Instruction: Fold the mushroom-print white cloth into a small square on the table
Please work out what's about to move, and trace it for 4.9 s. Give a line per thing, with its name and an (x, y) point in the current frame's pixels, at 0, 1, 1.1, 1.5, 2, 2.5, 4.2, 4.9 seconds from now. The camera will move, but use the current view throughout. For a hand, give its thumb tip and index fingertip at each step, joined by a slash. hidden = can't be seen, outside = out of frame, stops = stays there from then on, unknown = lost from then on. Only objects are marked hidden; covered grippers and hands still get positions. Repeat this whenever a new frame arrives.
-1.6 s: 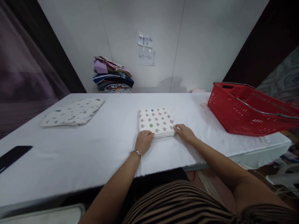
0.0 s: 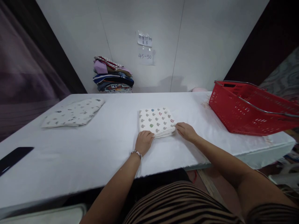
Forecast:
left hand: (153, 136)/(154, 136) (150, 137)/(152, 137) (151, 137)/(152, 135) (151, 136)/(154, 136) (151, 136)/(154, 135) (148, 137)/(151, 139) (150, 127)/(148, 123) (148, 130)/(146, 124)
right hand: (177, 130)/(173, 128) (177, 133)/(173, 130) (177, 133)/(172, 130) (173, 133)/(170, 131) (172, 133)/(168, 132) (172, 135)/(167, 135) (151, 134)/(147, 131) (161, 121)/(164, 115)

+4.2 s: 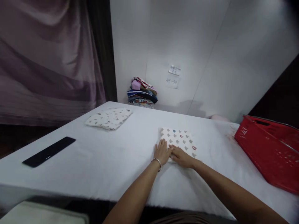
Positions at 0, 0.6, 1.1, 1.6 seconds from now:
left hand: (171, 147)/(169, 141) (168, 148)/(166, 141) (168, 148)/(166, 141) (164, 150)/(160, 146)
right hand: (172, 155)/(167, 150) (182, 143)/(185, 138) (188, 145)/(189, 139) (191, 155)/(194, 144)

